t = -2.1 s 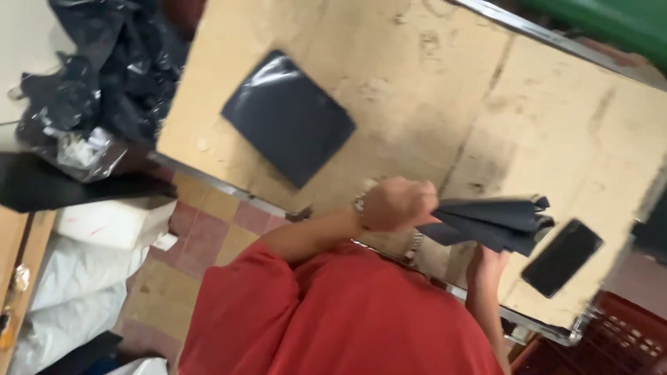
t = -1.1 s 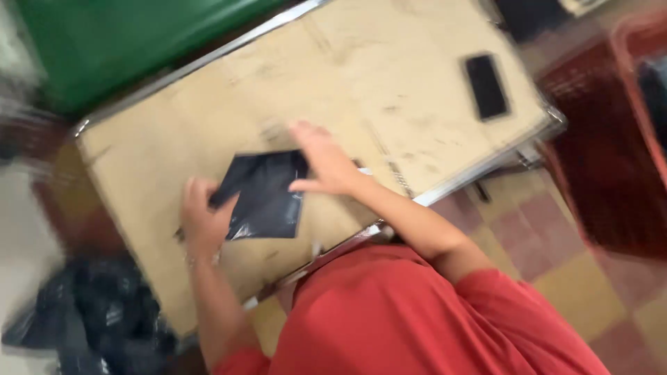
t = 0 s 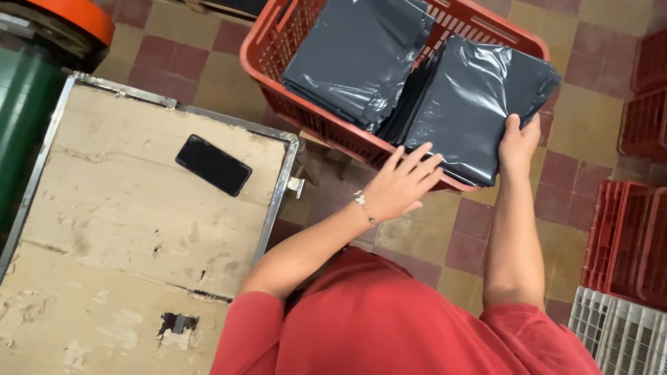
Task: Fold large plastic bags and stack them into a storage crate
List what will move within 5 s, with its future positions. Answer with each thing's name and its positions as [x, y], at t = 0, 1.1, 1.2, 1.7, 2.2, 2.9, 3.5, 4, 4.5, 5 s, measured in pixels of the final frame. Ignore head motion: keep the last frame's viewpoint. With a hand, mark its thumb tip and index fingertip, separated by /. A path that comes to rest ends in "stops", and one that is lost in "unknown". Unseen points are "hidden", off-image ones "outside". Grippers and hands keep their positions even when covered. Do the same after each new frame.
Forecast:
black plastic bag: [477, 107] [462, 121] [458, 122] hidden hidden hidden hidden hidden hidden hidden
black plastic bag: hidden hidden hidden hidden hidden hidden hidden hidden outside [69, 214]
left hand: [415, 204]/[439, 171] [422, 201]/[436, 171] [392, 207]/[397, 189] [241, 342]/[243, 335] outside outside outside outside outside outside
right hand: [514, 115]/[522, 103] [447, 98]/[457, 60] [424, 98]/[428, 73] [212, 284]/[196, 277] [158, 296]/[144, 278] [164, 289]/[149, 271] [71, 258]/[74, 246] [1, 223]/[13, 224] outside/[8, 214] [123, 343]/[128, 371]

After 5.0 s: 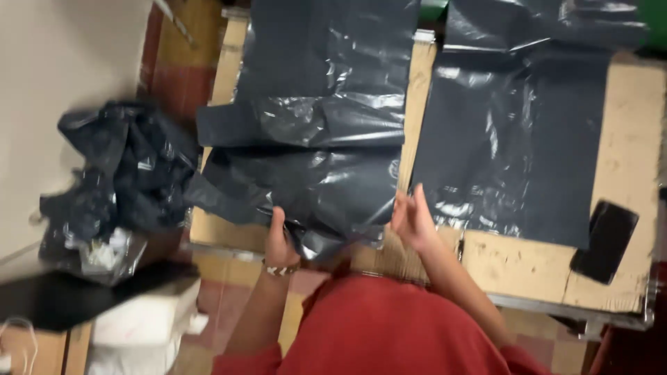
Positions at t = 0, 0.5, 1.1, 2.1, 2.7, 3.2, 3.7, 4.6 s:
black plastic bag: [318, 130] [305, 166] [308, 172] [322, 119] [336, 96] [333, 105] [333, 159] [335, 160]
left hand: [284, 199]/[297, 196] [330, 233]/[315, 201] [259, 236]/[257, 211] [220, 111]/[238, 113] [323, 116]/[303, 90] [366, 119]/[359, 95] [275, 107]/[275, 97] [250, 182]/[258, 181]
right hand: [422, 184]/[390, 189] [380, 187]/[383, 184] [365, 170]/[366, 154] [399, 79]/[403, 77] [388, 49]/[408, 31] [379, 42]/[384, 26] [414, 155]/[408, 146] [426, 162]/[412, 159]

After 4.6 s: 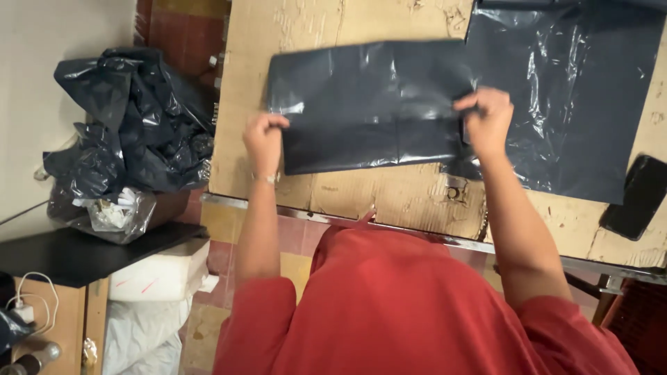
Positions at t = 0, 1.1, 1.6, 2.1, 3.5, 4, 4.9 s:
black plastic bag: [370, 106] [393, 146] [350, 136] stops
black plastic bag: [558, 89] [558, 89] [558, 89] [497, 97] [525, 80] [563, 229] [475, 108]
left hand: [276, 129]/[286, 127] [342, 123]/[338, 128] [318, 122]/[309, 115] [511, 156]/[519, 143] [470, 145]/[494, 136] [603, 362]/[575, 366] [483, 33]/[475, 1]
right hand: [468, 110]/[455, 106] [422, 184]/[412, 190] [481, 182]/[477, 175] [592, 130]/[642, 136] outside unknown

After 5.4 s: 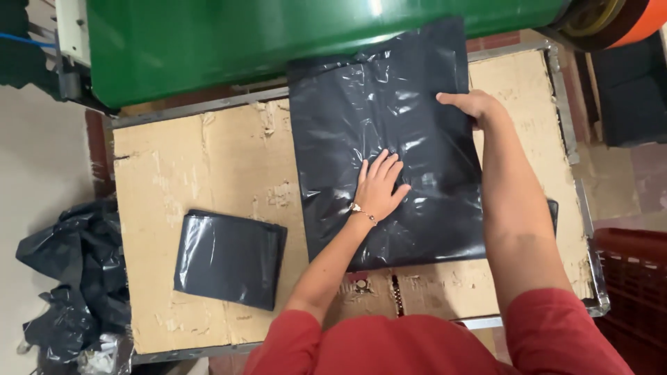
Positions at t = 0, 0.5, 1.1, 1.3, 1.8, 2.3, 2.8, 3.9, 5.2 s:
black plastic bag: [386, 151] [392, 214] [387, 219] [391, 222] [395, 228] [390, 241] [434, 240] [219, 266] outside
left hand: [407, 188]/[401, 164] [330, 167]/[333, 160] [310, 245]/[317, 223] [301, 245]/[309, 237] [303, 249]/[312, 258] [341, 293]/[337, 298] [381, 206]/[385, 218] [191, 250]/[172, 257] outside
right hand: [431, 100]/[455, 100] [470, 192]/[477, 183] [475, 252]/[464, 213] [493, 237]/[489, 219] [502, 228]/[492, 236] [422, 279]/[418, 270] [446, 284]/[441, 288] [262, 273]/[267, 261] outside

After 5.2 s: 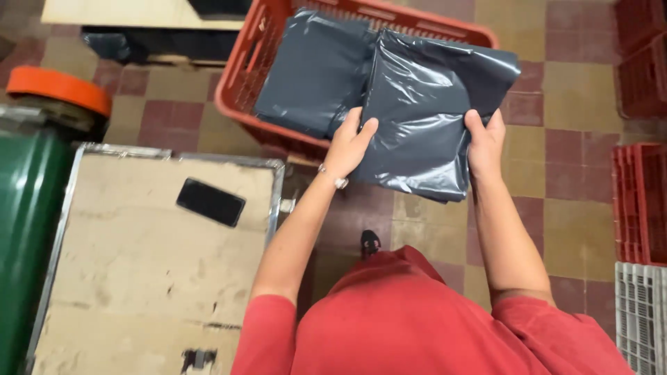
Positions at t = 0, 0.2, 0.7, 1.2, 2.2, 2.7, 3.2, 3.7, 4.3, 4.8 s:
black plastic bag: [427, 112] [435, 101] [437, 94] [408, 117] hidden hidden hidden hidden hidden hidden
left hand: [375, 121]/[369, 110] [391, 100]/[380, 97] [451, 158]/[423, 106] [384, 179]/[377, 150] outside outside outside outside outside outside
right hand: [467, 110]/[474, 93] [469, 95]/[476, 81] [410, 90]/[411, 48] [374, 86]/[371, 57] [3, 289]/[51, 277] [188, 347]/[190, 341] outside outside outside outside

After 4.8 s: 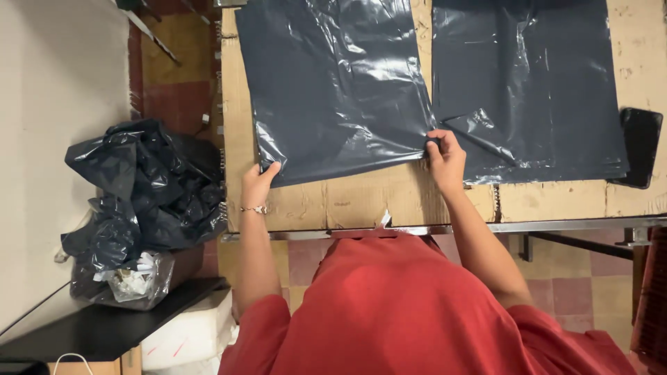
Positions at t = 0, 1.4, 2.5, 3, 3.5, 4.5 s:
black plastic bag: [336, 85] [338, 82] [346, 129] [347, 132] [357, 176] [382, 145]
black plastic bag: [526, 85] [526, 85] [526, 85] [526, 85] [526, 85] [494, 82]
left hand: [278, 163]/[274, 165] [382, 121]/[366, 88] [282, 103]/[255, 93] [316, 168]/[293, 131] [330, 187]/[334, 190] [491, 138]/[519, 127]
right hand: [430, 146]/[431, 136] [381, 24]/outside [385, 149]/[380, 116] [392, 107]/[407, 74] [354, 231]/[350, 215] [579, 95]/[619, 76]

